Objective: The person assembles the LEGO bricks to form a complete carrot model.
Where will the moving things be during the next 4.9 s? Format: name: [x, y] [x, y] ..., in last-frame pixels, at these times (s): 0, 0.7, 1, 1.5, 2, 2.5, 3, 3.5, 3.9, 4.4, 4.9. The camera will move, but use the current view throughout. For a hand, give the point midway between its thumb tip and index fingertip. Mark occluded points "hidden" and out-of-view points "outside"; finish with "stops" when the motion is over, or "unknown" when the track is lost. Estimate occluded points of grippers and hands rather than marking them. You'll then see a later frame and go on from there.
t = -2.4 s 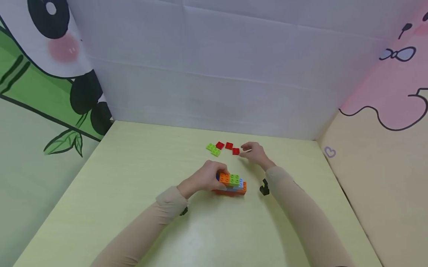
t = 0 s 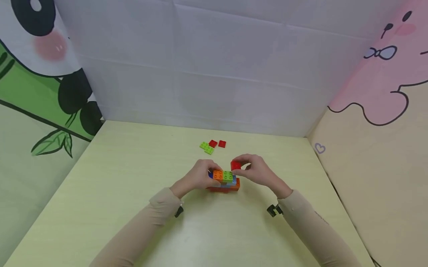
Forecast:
small red LEGO brick: [236, 165] [234, 173] stops
right hand: [227, 168] [225, 175] [223, 175] [223, 175] [223, 176] [223, 176] [223, 176] [223, 177] [223, 177] [221, 177] [219, 178]

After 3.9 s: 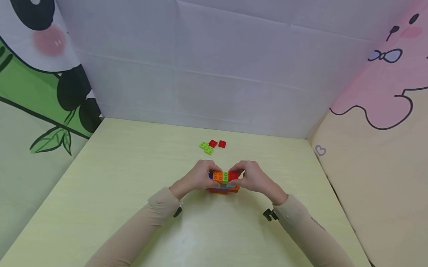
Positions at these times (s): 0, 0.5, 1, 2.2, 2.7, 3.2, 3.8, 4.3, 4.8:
left hand: [216, 179] [216, 179] [216, 179] [215, 169] [211, 147] [208, 145] [208, 143] [206, 137] [211, 148]

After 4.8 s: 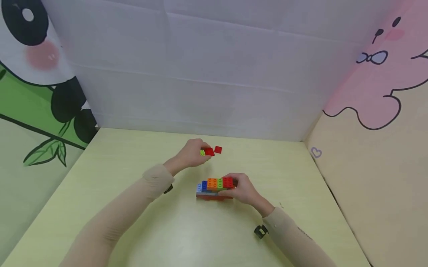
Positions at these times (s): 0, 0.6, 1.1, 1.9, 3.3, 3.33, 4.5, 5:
small red LEGO brick: [209, 151] [207, 170] [207, 180] stops
left hand: [205, 154] [204, 171] [204, 181] [204, 182] [205, 184] [205, 184] [209, 183] [209, 184]

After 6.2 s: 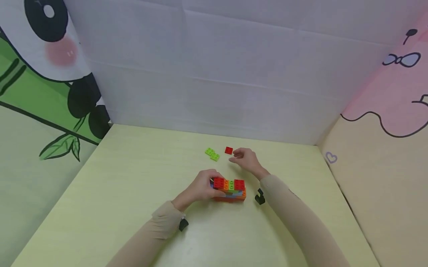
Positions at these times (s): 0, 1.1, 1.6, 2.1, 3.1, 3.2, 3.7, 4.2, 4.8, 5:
small red LEGO brick: [229, 151] [230, 153] [231, 154] [227, 164] [225, 186] stops
right hand: [225, 156] [222, 154] [224, 153] [221, 163] [219, 186] [219, 187] stops

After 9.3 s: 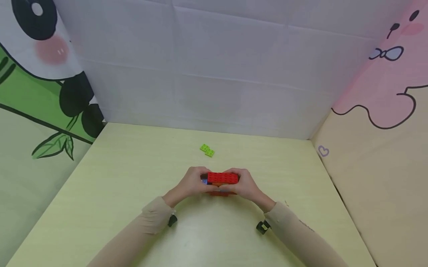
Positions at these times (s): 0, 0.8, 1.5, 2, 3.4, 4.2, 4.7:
small lime green LEGO brick: [204, 148] [204, 148] [205, 149] [201, 153] [204, 171] [207, 174] [208, 174]
left hand: [211, 184] [198, 154] [201, 147] [196, 154] [199, 171] [204, 175] [204, 175]

